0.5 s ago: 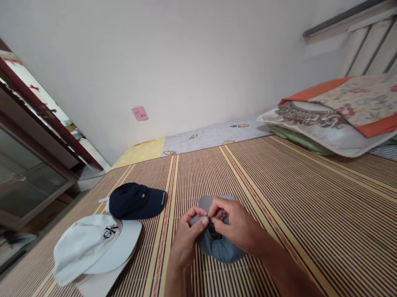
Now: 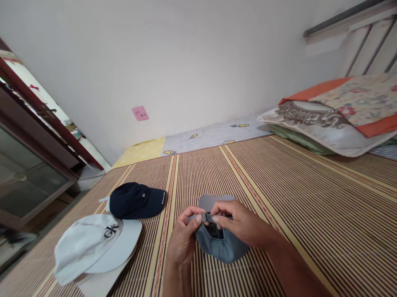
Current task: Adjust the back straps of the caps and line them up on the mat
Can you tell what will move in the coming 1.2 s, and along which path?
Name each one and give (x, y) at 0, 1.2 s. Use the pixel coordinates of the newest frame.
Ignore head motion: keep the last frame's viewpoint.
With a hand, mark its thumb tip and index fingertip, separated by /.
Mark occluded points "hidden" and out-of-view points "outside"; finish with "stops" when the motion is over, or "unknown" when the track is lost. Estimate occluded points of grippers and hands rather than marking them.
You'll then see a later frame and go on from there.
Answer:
left hand: (203, 215)/(203, 215) (197, 226)/(191, 236)
right hand: (213, 218)/(213, 225) (233, 207)/(233, 212)

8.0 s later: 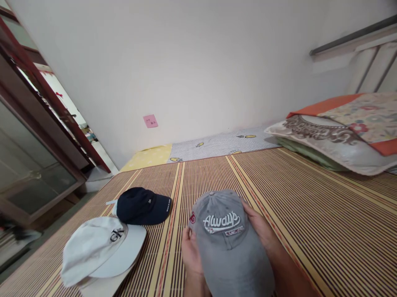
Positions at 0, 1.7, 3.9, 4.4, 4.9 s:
gray baseball cap: (228, 239) (224, 242) (225, 242) (219, 243) (223, 242)
right hand: (233, 198)/(220, 196) (239, 198)/(220, 197) (247, 198)/(221, 197) (232, 207)/(218, 207) (236, 203)/(221, 204)

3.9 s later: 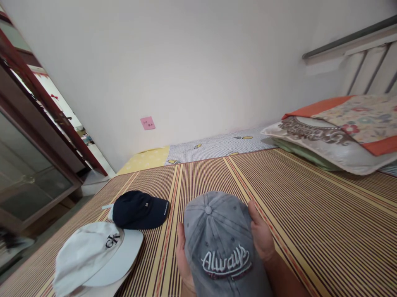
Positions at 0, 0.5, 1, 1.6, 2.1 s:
gray baseball cap: (222, 246) (216, 247) (221, 246) (236, 239) (234, 240)
right hand: (244, 201)/(218, 200) (230, 210)/(216, 210) (233, 205)/(219, 207) (250, 201)/(234, 200) (263, 208)/(237, 204)

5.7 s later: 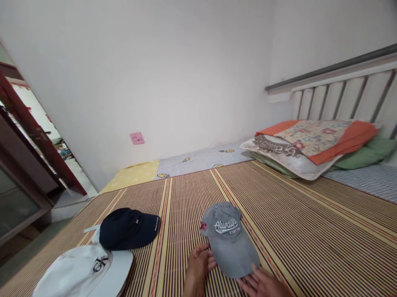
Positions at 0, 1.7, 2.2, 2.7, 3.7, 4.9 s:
left hand: (213, 250)/(209, 247) (207, 245)/(208, 247) stops

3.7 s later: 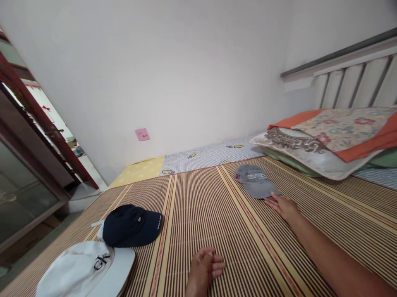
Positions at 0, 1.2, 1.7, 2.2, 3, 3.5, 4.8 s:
navy baseball cap: (131, 226) (131, 226) (131, 226) (131, 226) (131, 226) (125, 225) (211, 241)
right hand: (269, 194)/(272, 193) (206, 265)/(208, 266) (197, 267)/(199, 269) (198, 265)/(198, 267) (196, 263)/(198, 266) (197, 263)/(197, 265) (237, 234)/(224, 223)

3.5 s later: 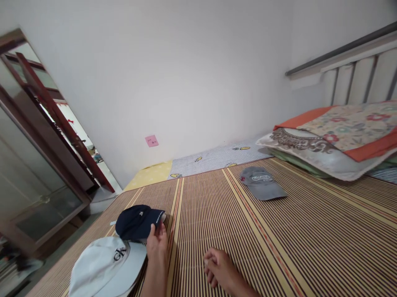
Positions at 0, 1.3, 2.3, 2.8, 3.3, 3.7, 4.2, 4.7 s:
navy baseball cap: (139, 223) (214, 238) (212, 229) (222, 250) (225, 266) (229, 266) stops
left hand: (155, 226)/(155, 219) (199, 248)/(196, 229) (196, 239)/(194, 225) (189, 231)/(205, 236) (199, 245)/(203, 246) (203, 248)/(204, 234) (222, 256)/(222, 247) (222, 267)/(221, 255)
right hand: (202, 260)/(203, 261) (236, 232)/(225, 222) (229, 227)/(223, 213) (234, 228)/(227, 229) (235, 229)/(237, 239) (232, 241)/(239, 243) (232, 237)/(233, 235) (233, 237)/(232, 236)

